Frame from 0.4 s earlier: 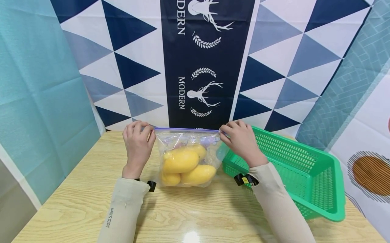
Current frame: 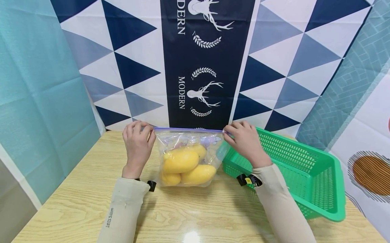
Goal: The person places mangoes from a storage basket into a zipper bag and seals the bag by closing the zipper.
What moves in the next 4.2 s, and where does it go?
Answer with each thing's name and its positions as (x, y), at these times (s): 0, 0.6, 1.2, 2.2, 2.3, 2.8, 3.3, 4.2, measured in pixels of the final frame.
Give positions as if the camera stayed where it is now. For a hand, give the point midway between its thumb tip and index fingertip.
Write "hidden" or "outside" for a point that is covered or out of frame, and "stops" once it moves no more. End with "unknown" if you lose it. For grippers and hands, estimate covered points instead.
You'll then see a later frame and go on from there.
clear zipper bag of mangoes: (189, 157) (189, 157) (190, 157) (187, 157) (187, 158) (187, 171) (186, 166) (187, 166)

